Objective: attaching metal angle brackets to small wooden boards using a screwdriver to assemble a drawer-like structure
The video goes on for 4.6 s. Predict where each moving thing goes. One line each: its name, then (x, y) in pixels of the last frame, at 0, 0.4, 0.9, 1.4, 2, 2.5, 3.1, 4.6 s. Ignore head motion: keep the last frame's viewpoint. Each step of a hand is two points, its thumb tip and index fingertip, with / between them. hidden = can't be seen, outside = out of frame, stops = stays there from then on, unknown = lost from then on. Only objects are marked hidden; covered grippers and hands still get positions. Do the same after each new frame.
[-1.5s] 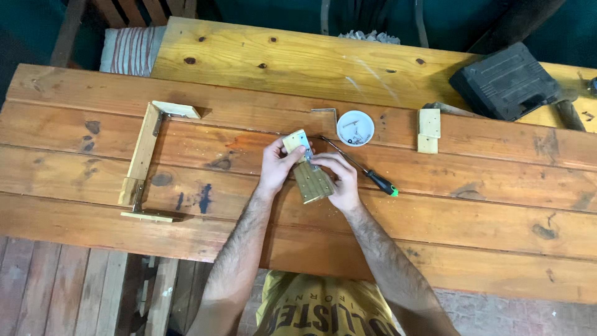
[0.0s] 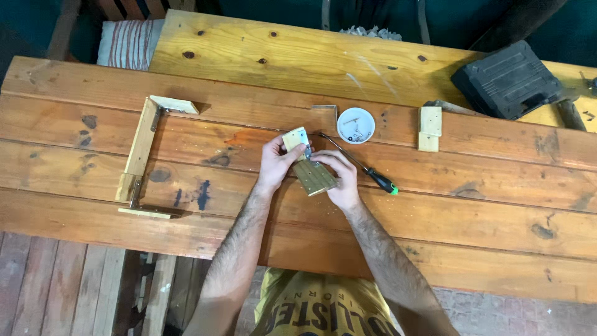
small pale wooden block with holes: (295, 142) (295, 141) (295, 142) (307, 139) (312, 135) (313, 136) (313, 137) (316, 140)
longer wooden board with metal bracket: (313, 175) (313, 177) (313, 175) (324, 179) (325, 176) (325, 174) (324, 175) (329, 182)
small metal screw: hidden hidden hidden hidden hidden (354, 130) (330, 150) (325, 140)
left hand: (308, 146)/(302, 136) (307, 146)/(303, 137) (305, 146)/(301, 138) (315, 145)/(312, 135) (323, 141)/(319, 132) (323, 141)/(318, 129) (324, 142)/(318, 129) (325, 149)/(325, 137)
right hand: (312, 169)/(311, 160) (311, 168)/(311, 160) (310, 171)/(313, 158) (361, 136)/(361, 129) (361, 132)/(359, 128) (355, 133)/(353, 128) (333, 158)/(329, 153) (322, 142)/(327, 138)

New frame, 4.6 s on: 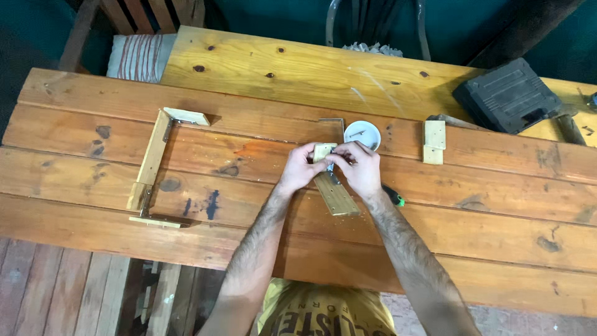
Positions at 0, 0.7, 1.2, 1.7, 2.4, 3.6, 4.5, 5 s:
small pale wooden block with holes: (323, 152) (323, 152) (322, 152) (314, 150) stops
longer wooden board with metal bracket: (336, 193) (335, 193) (337, 189) (341, 189) (341, 184) stops
small metal screw: (332, 152) (332, 152) (330, 147) (324, 146) stops
left hand: (332, 161)/(332, 149) (332, 160)/(332, 151) (329, 158)/(329, 148) (320, 157)/(319, 146) stops
right hand: (330, 154)/(335, 150) (331, 154)/(332, 151) (360, 175)/(365, 165) (388, 198)/(391, 186) (397, 192)/(394, 183) (395, 188)/(391, 178) (388, 184)/(390, 180) (387, 185)/(390, 180)

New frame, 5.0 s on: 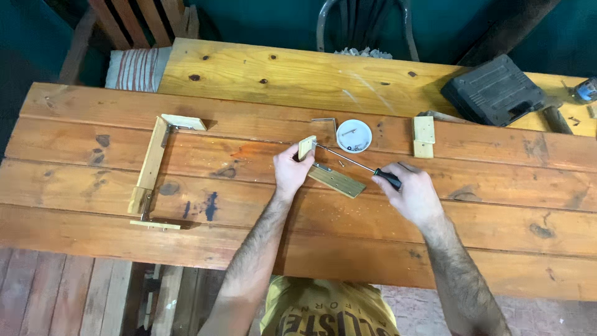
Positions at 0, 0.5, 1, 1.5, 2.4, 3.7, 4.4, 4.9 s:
right hand: (378, 179)/(380, 174) (373, 185)/(378, 173) (378, 177)/(377, 176) (375, 183)/(380, 176) (376, 180)/(381, 190) (371, 184)/(373, 190) (373, 187)/(382, 185) (373, 185)/(381, 181)

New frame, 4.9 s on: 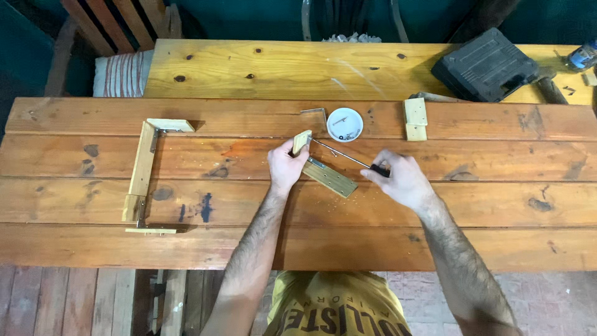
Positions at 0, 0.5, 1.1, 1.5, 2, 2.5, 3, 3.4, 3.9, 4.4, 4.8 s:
right hand: (367, 172)/(374, 167) (367, 172)/(377, 168) (366, 171)/(375, 170) (368, 165)/(374, 179) (368, 163)/(368, 178) (371, 166)/(376, 177) (368, 167)/(374, 179) (368, 173)/(376, 171) (358, 173)/(369, 174) (366, 167)/(371, 175) (362, 177)/(374, 171)

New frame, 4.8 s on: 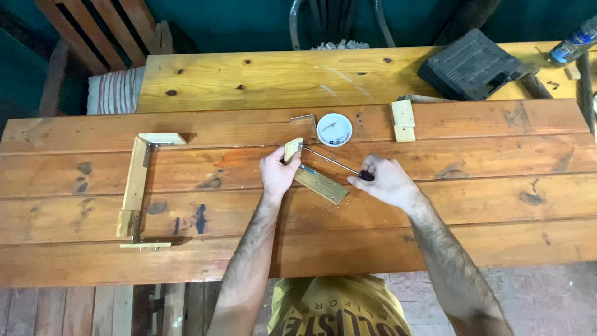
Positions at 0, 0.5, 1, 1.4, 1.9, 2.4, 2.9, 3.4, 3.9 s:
right hand: (354, 181)/(365, 174) (358, 171)/(362, 177) (357, 179)/(365, 175) (359, 171)/(363, 182) (360, 171)/(364, 181) (360, 177)/(365, 177) (353, 185)/(363, 178) (358, 172)/(360, 186) (359, 172)/(363, 180)

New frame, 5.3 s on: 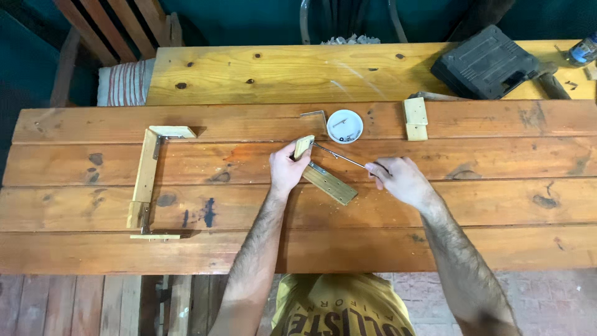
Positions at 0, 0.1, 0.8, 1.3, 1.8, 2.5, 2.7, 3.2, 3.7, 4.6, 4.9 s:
right hand: (369, 166)/(372, 180) (368, 167)/(373, 185) (365, 167)/(371, 185) (366, 168)/(373, 186) (368, 171)/(371, 178) (365, 167)/(368, 185) (358, 177)/(367, 173) (365, 166)/(369, 182) (364, 168)/(368, 184) (361, 176)/(368, 179) (362, 166)/(367, 185)

